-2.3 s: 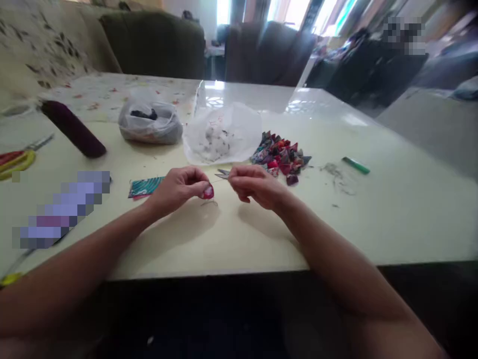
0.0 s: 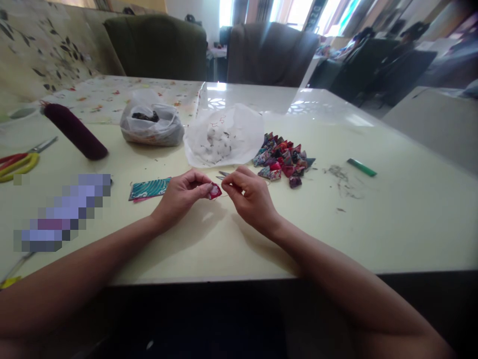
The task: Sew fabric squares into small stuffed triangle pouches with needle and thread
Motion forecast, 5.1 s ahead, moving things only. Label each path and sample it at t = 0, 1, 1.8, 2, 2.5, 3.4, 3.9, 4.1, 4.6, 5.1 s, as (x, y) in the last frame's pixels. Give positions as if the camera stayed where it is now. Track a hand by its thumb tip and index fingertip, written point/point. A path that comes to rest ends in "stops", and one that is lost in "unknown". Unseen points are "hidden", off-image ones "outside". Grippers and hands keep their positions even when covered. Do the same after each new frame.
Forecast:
small red fabric pouch: (214, 191) (215, 192) (215, 194) (215, 192) (214, 192) (215, 192) (217, 198) (215, 197) (218, 208) (219, 210)
left hand: (215, 185)/(212, 186) (217, 187)/(213, 190) (217, 189)/(213, 189) (215, 187)/(212, 187) (215, 187)/(212, 189) (216, 188)/(212, 188) (220, 191)/(216, 189) (221, 192)/(217, 191) (222, 203)/(221, 207) (225, 204)/(223, 207)
right hand: (226, 184)/(225, 193) (226, 186)/(228, 196) (221, 187)/(219, 192) (222, 186)/(216, 189) (223, 186)/(215, 189) (221, 186)/(224, 191) (222, 187)/(224, 194) (219, 187)/(220, 191) (221, 194)/(222, 197) (222, 193)/(225, 200)

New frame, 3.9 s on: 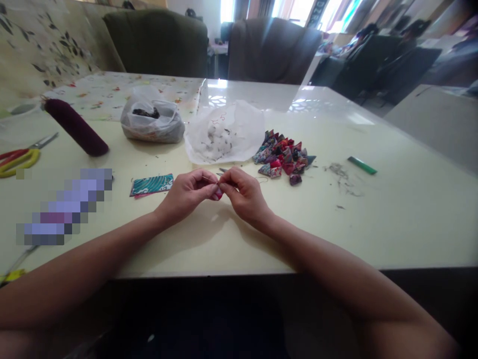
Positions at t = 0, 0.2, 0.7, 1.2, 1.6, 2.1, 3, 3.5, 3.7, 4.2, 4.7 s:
small red fabric pouch: (217, 193) (215, 193) (219, 204) (220, 206) (218, 205) (221, 209) (201, 205) (144, 145) (124, 124) (210, 177) (212, 186)
sewing needle with thread: (219, 184) (217, 184) hidden hidden hidden (223, 192) (335, 145) (346, 159) (343, 156) (218, 175) (217, 180)
left hand: (220, 187)/(217, 185) (221, 188)/(217, 187) (222, 199)/(221, 203) (225, 200)/(223, 203) (224, 200)/(220, 202) (227, 208)/(222, 210) (203, 197)/(203, 196) unknown
right hand: (222, 183)/(225, 190) (219, 183)/(220, 187) (221, 190)/(222, 194) (222, 189)/(225, 197) (222, 192)/(222, 197) (221, 190)/(226, 192) (349, 137)/(351, 136) (365, 155)/(367, 154) (360, 151)/(363, 149) (219, 178)/(220, 174) (218, 182)/(223, 189)

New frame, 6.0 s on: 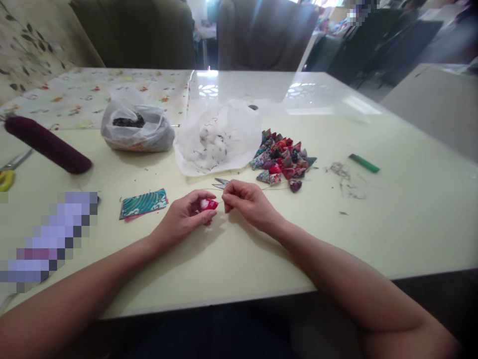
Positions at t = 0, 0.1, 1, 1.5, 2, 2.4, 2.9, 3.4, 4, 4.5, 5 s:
small red fabric pouch: (208, 205) (207, 204) (207, 205) (194, 194) (195, 199) (211, 208) (211, 200) (207, 199) (198, 196) (204, 199) (197, 203)
sewing needle with thread: (223, 198) (224, 197) (217, 201) (218, 199) (222, 193) (218, 202) (219, 196) (214, 200) (208, 196) (216, 193) (245, 179)
left hand: (216, 212)/(214, 199) (215, 211)/(212, 197) (210, 207)/(206, 210) (196, 190)/(194, 201) (201, 193)/(194, 204) (206, 198)/(209, 196) (212, 204)/(216, 199) (212, 203)/(209, 194) (207, 204)/(202, 194) (211, 208)/(211, 197) (204, 197)/(203, 193)
right hand: (222, 196)/(227, 203) (223, 194)/(227, 202) (218, 197)/(221, 208) (220, 197)/(223, 205) (222, 192)/(225, 198) (220, 199)/(217, 193) (223, 196)/(222, 199) (217, 199)/(218, 203) (210, 198)/(216, 206) (219, 195)/(223, 203) (250, 179)/(250, 179)

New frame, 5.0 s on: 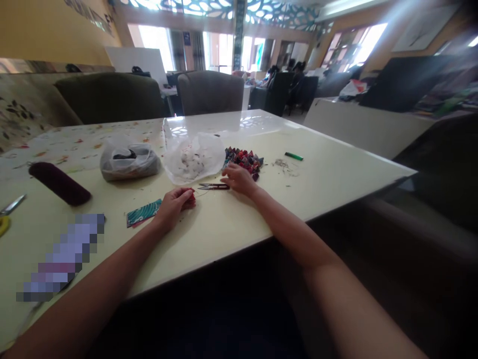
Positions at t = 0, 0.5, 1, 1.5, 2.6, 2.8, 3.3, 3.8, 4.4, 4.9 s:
small red fabric pouch: (190, 197) (187, 194) (167, 182) (161, 181) (110, 171) (126, 175) (166, 185) (173, 186) (189, 197) (187, 201)
brown-handled thread snips: (215, 186) (215, 186) (215, 186) (215, 186) (215, 186) (215, 186) (221, 183) (187, 170) (196, 172) (195, 174)
sewing needle with thread: (221, 178) (214, 182) (226, 184) (236, 179) hidden hidden hidden hidden hidden hidden
left hand: (195, 190)/(194, 192) (191, 188)/(190, 189) (166, 177)/(165, 177) (157, 172)/(156, 175) (114, 154)/(149, 177) (135, 164)/(160, 179) (169, 179)/(169, 174) (177, 182)/(177, 182) (193, 188)/(194, 192) (192, 191)/(193, 194)
right hand: (224, 178)/(225, 178) (220, 186)/(215, 185) (229, 184)/(229, 187) (238, 179)/(239, 185) (269, 175)/(269, 176) (249, 176)/(249, 180) (226, 186)/(222, 187) (189, 180)/(188, 178) (193, 183)/(197, 186) (191, 185)/(197, 188)

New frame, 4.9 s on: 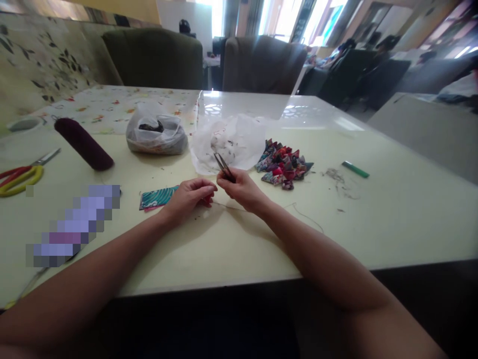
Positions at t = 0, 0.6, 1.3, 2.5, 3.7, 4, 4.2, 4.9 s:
small red fabric pouch: (208, 198) (197, 182) (204, 181) (211, 192) (202, 185) stops
brown-handled thread snips: (225, 168) (213, 171) (214, 177) (220, 169) (213, 179) stops
left hand: (217, 189)/(216, 192) (200, 172)/(201, 174) (202, 175)/(206, 174) (217, 185)/(216, 186) (205, 177)/(204, 178) (207, 178)/(207, 180) stops

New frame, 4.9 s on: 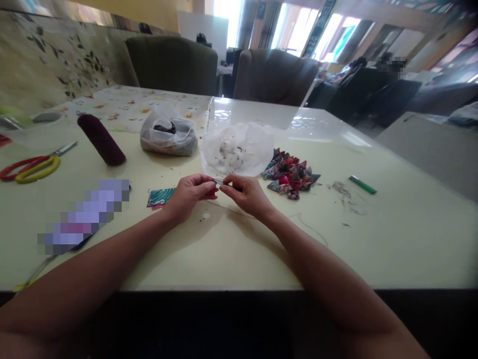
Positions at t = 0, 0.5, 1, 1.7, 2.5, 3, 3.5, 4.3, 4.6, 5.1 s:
small red fabric pouch: (211, 188) (213, 189) (214, 191) (213, 191) (218, 192) (231, 182) (221, 185) (220, 194) (217, 199) (207, 191)
brown-handled thread snips: (224, 183) (227, 180) (319, 151) (335, 156) (231, 181) (250, 168) (238, 178) (233, 181) (238, 177) (226, 180)
left hand: (219, 182)/(216, 185) (220, 183)/(216, 185) (221, 185)/(215, 185) (219, 184)/(214, 181) (228, 197)/(225, 178) (211, 175)/(211, 172) (222, 182)/(226, 181) (230, 201)/(228, 186) (226, 191)/(224, 195) (216, 181)/(214, 183)
right hand: (219, 187)/(223, 190) (225, 181)/(228, 187) (332, 141)/(309, 152) (323, 154)/(324, 155) (221, 192)/(225, 193) (237, 176)/(241, 178) (225, 182)/(227, 188) (225, 189)/(228, 194) (230, 184)/(233, 190) (229, 174)/(225, 189)

